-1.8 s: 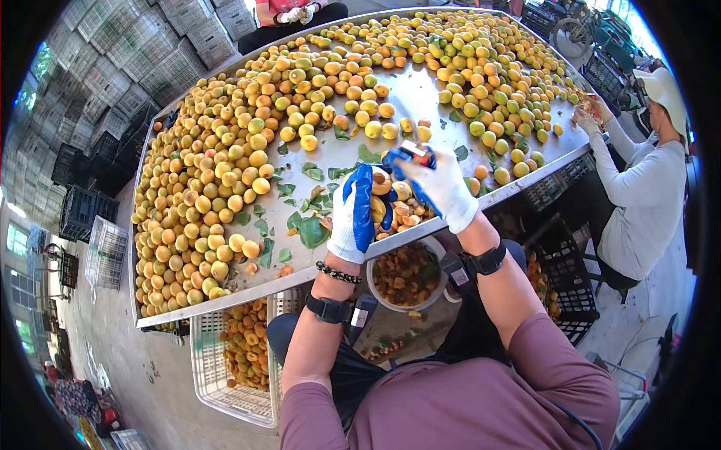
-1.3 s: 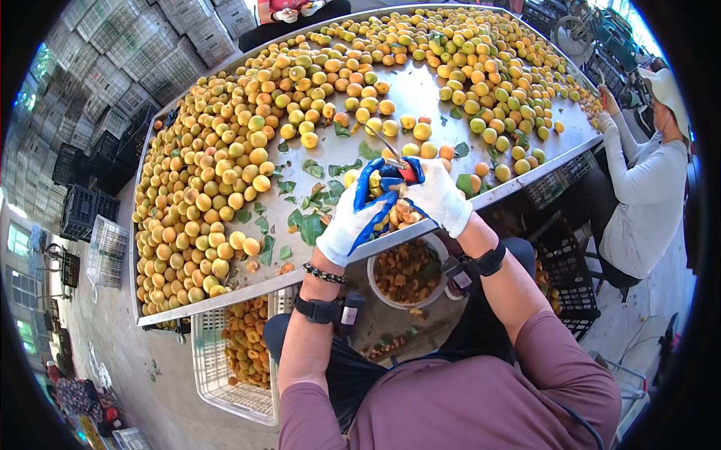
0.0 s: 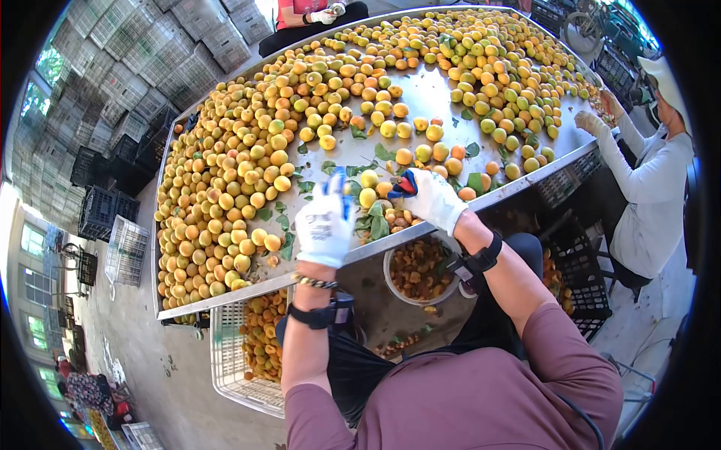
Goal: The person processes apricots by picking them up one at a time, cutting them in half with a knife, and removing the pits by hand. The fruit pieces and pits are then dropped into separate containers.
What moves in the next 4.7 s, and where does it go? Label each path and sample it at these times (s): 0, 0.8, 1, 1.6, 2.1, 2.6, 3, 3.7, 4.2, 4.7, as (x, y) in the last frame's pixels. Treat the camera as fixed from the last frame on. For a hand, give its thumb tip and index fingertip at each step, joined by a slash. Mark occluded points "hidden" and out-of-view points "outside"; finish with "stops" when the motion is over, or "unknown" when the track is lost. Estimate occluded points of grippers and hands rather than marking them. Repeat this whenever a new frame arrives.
curved knife with red handle: (399, 186) (469, 109) (459, 108) (416, 129) (367, 179) (369, 183) (372, 187) (376, 182) (367, 191) (367, 191)
yellow apricot: (389, 129) (389, 129) (381, 117) (357, 126) (333, 160) (334, 168) (341, 171) (360, 168) (341, 176) (337, 177)
left hand: (349, 204)/(340, 173) (363, 158)/(354, 135) (391, 139)/(390, 114) (353, 130)/(359, 118) (316, 166)/(333, 144) (323, 167)/(336, 149) (332, 170)/(342, 150) (356, 172)/(364, 162) (349, 184)/(338, 158) (347, 184)/(323, 150)
right hand: (397, 196)/(409, 185) (461, 121)/(460, 119) (451, 127)/(456, 123) (420, 153)/(421, 146) (378, 203)/(375, 190) (380, 210)/(380, 194) (378, 212)/(380, 200) (376, 203)/(381, 191) (376, 214)/(377, 202) (373, 213)/(375, 205)

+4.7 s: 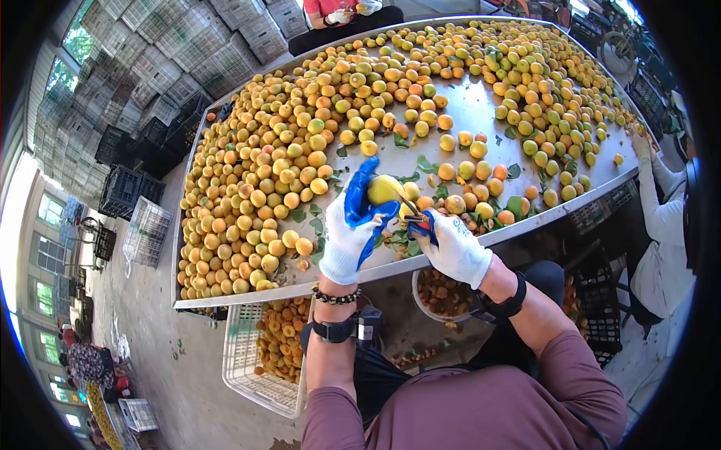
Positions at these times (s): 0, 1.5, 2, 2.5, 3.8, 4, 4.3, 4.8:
curved knife with red handle: (415, 210) (408, 209) (410, 198) (502, 148) (495, 184) (502, 167) (509, 157) (510, 159)
yellow apricot: (385, 192) (396, 193) (391, 197) (426, 207) (460, 198) (457, 197) (459, 201) (463, 193)
left hand: (399, 204)/(375, 163) (399, 185)/(402, 181) (377, 179)/(398, 174) (419, 193)/(432, 183) (472, 212)/(462, 198) (465, 215)/(457, 198) (457, 209)/(454, 198) (462, 206)/(457, 190)
right hand: (418, 234)/(421, 225) (403, 227)/(404, 224) (404, 216)/(404, 222) (487, 157)/(466, 152) (464, 182)/(467, 172) (482, 161)/(473, 159) (496, 144)/(483, 156) (497, 147)/(480, 152)

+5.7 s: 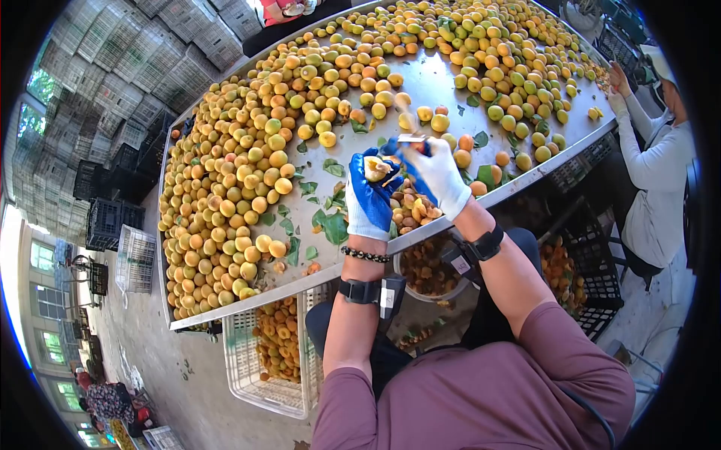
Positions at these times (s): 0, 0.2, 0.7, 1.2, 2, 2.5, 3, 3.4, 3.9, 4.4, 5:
curved knife with red handle: (412, 136) (390, 159) (402, 174) (437, 146) (469, 131) (516, 111) (505, 106) (486, 108) (422, 161) (397, 176) (379, 186)
yellow apricot: (376, 169) (380, 173) (386, 180) (405, 186) (394, 156) (288, 257) hidden hidden hidden hidden hidden
orange apricot: (409, 147) (409, 147) (409, 147) (409, 147) (409, 147) (409, 147) (409, 147) (412, 145) (387, 138) (370, 160) (360, 169)
left hand: (356, 156)/(376, 152) (367, 159)/(386, 157) (367, 166)/(387, 165) (386, 163)/(413, 184) (400, 163)/(384, 141) (302, 267)/(277, 249) (345, 216)/(327, 188) (415, 154)/(407, 138) (389, 156)/(383, 125) (376, 175)/(363, 149) (358, 175)/(372, 171)
right hand: (394, 145)/(393, 149) (388, 177)/(390, 166) (401, 192)/(402, 175) (422, 162)/(422, 160) (461, 143)/(466, 131) (502, 118)/(503, 118) (490, 115)/(488, 118) (480, 121)/(486, 123) (425, 178)/(432, 176) (397, 196)/(405, 195) (381, 209)/(382, 197)

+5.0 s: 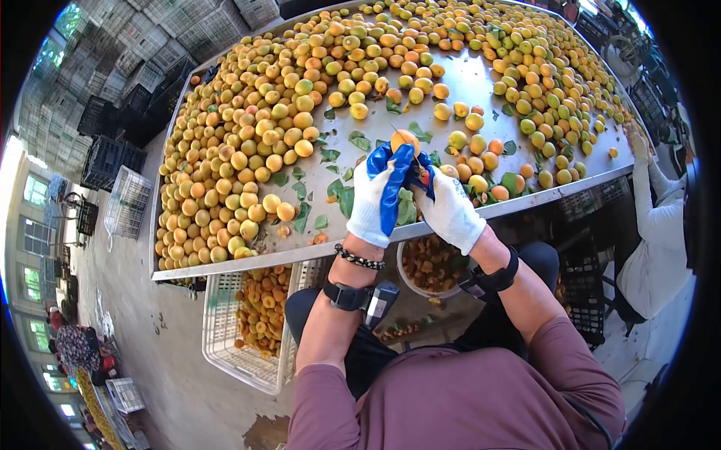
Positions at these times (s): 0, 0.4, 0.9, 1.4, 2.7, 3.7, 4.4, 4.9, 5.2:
curved knife with red handle: (417, 165) (402, 174) (399, 173) (402, 174) (431, 147) (453, 126) (430, 153) (491, 105) (327, 163)
orange apricot: (404, 143) (382, 148) (378, 158) (374, 157) (370, 159) (391, 168) (394, 164) (395, 172) (395, 177)
left hand: (405, 147)/(416, 148) (392, 156)/(383, 142) (379, 162)/(360, 130) (374, 164)/(379, 144) (384, 163)/(369, 142) (385, 157)/(402, 137) (409, 158)/(401, 148) (394, 164)/(402, 169) (365, 158)/(382, 151)
right hand: (414, 190)/(417, 177) (398, 194)/(394, 201) (392, 197)/(389, 187) (393, 192)/(390, 189) (407, 174)/(404, 162) (440, 137)/(429, 143) (419, 162)/(425, 144) (475, 105)/(460, 116) (316, 191)/(314, 159)

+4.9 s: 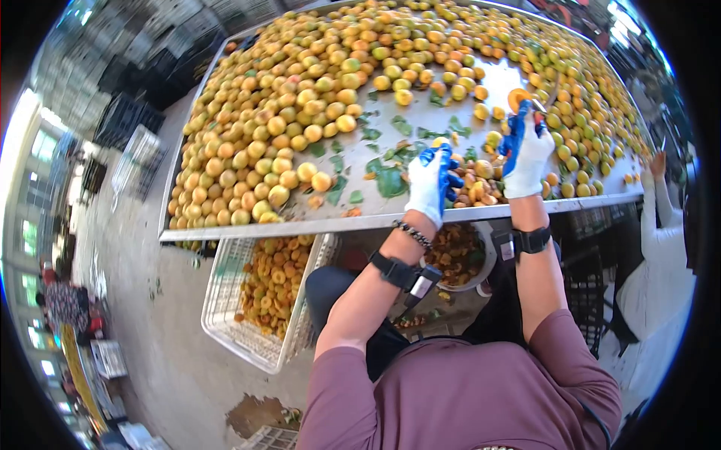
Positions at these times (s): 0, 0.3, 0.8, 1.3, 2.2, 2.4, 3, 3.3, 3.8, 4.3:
curved knife with red handle: (541, 108) (413, 123) (544, 117) (553, 148) (541, 126) (485, 136) (477, 149) (516, 140) (606, 134) (591, 133)
orange apricot: (451, 152) (452, 156) (453, 164) (490, 174) (462, 147) (458, 139) (433, 147) (300, 206) hidden hidden
red-blushed orange apricot: (527, 153) (527, 153) (527, 153) (527, 153) (527, 153) (527, 153) (527, 153) (527, 153) (529, 140) (531, 125)
left hand: (446, 147)/(451, 154) (418, 137)/(435, 133) (435, 125)/(465, 148) (482, 137)/(494, 149) (451, 118)/(472, 135) (437, 116)/(458, 126) (419, 119)/(432, 124) (284, 182)/(288, 175) (532, 156)/(533, 129) (543, 133)/(539, 113)
right hand: (528, 105)/(513, 113) (399, 147)/(397, 118) (525, 110)/(497, 102) (516, 156)/(515, 125) (518, 121)/(506, 125) (466, 143)/(473, 135) (471, 156)/(479, 148) (511, 148)/(515, 146) (601, 142)/(597, 142) (586, 143)/(583, 143)

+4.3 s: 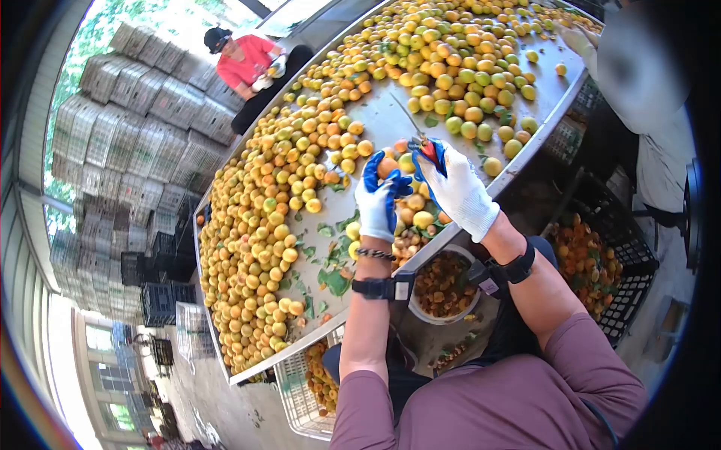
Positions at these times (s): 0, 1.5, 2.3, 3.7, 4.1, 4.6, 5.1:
curved knife with red handle: (420, 137) (349, 248) (347, 262) (336, 231) (333, 229) (329, 221) (343, 217)
red-blushed orange apricot: (388, 168) (330, 239) (331, 251) (326, 256) (332, 247) (344, 250) (339, 244)
left hand: (394, 173)/(383, 153) (314, 249)/(321, 233) (317, 252)/(332, 250) (323, 261)/(325, 254) (329, 255)/(330, 248) (355, 264)/(327, 244) (335, 255)/(325, 241)
right hand: (417, 159)/(421, 156) (353, 264)/(358, 254) (345, 275)/(349, 272) (327, 240)/(328, 251) (328, 236)/(330, 251) (329, 227)/(334, 244) (335, 226)/(335, 241)

